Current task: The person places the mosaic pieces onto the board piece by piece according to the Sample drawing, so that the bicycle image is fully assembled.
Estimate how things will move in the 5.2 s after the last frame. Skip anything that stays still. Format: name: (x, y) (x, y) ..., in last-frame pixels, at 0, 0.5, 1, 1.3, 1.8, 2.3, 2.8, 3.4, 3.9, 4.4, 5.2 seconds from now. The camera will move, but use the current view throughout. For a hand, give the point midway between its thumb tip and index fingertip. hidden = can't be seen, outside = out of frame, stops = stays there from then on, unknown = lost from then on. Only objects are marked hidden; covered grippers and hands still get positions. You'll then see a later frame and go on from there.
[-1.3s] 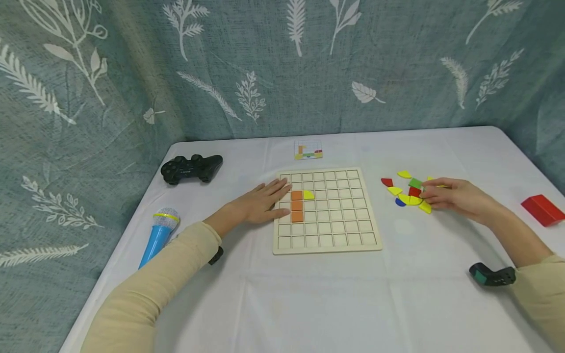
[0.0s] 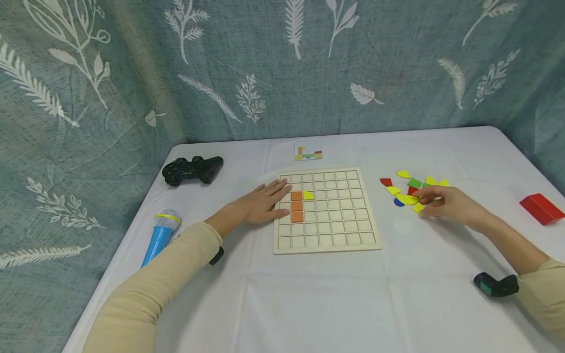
yellow quarter-circle mosaic piece: (418, 207) (418, 207) (408, 198) (388, 199) (350, 203) (319, 214) (298, 223) (286, 228) stops
right hand: (401, 203) (398, 205) (388, 197) (371, 195) (337, 203) (309, 211) (289, 217) (278, 222) (273, 217) (267, 219) (272, 212)

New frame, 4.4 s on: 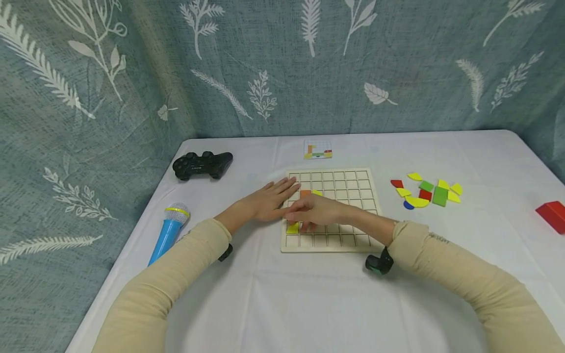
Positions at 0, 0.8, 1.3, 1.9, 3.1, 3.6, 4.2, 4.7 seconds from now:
yellow quarter-circle mosaic piece: (422, 203) (422, 203) (422, 203) (422, 203) (422, 203) (424, 208) (424, 208) (410, 206)
right hand: (276, 217) (281, 210) (319, 196) (368, 184) (404, 188) (405, 202) (403, 204) (394, 205)

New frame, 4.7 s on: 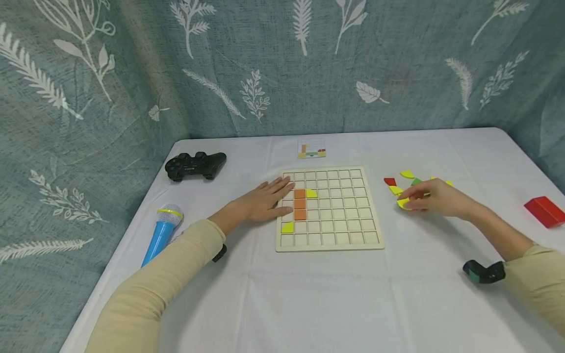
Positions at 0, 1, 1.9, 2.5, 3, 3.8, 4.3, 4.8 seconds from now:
yellow quarter-circle mosaic piece: (403, 203) (335, 228) (294, 237) (289, 237) stops
right hand: (387, 203) (323, 227) (284, 235) (279, 236) (279, 231) (268, 231) (275, 228) (310, 217)

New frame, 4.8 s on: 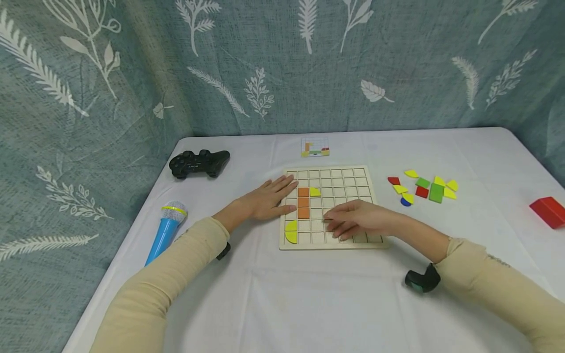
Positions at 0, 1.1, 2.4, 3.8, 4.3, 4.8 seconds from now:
yellow quarter-circle mosaic piece: (408, 197) (408, 197) (411, 198) (378, 209) (353, 214) (336, 220)
right hand: (314, 216) (389, 182) (394, 195) (362, 206) (341, 212) (326, 218)

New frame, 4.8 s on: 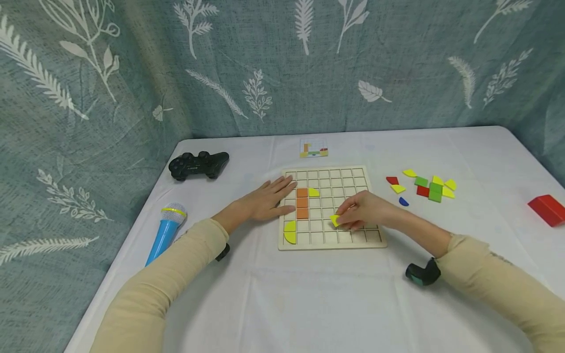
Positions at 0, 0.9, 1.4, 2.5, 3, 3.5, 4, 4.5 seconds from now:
yellow quarter-circle mosaic piece: (335, 220) (306, 225) (304, 225) stops
right hand: (324, 218) (295, 221) (293, 220) (307, 218) (347, 196) (373, 178) (380, 175) (377, 185)

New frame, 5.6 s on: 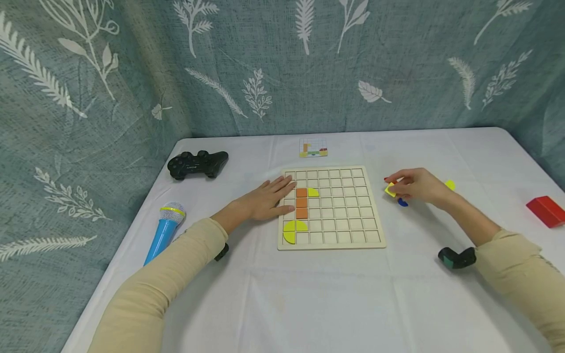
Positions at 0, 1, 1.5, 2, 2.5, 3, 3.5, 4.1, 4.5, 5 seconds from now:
yellow quarter-circle mosaic piece: (390, 190) (342, 226) (318, 237) (304, 237) stops
right hand: (373, 186) (330, 222) (308, 232) (294, 233) (288, 228) (301, 225) (334, 203) (377, 179) (399, 173) (422, 174)

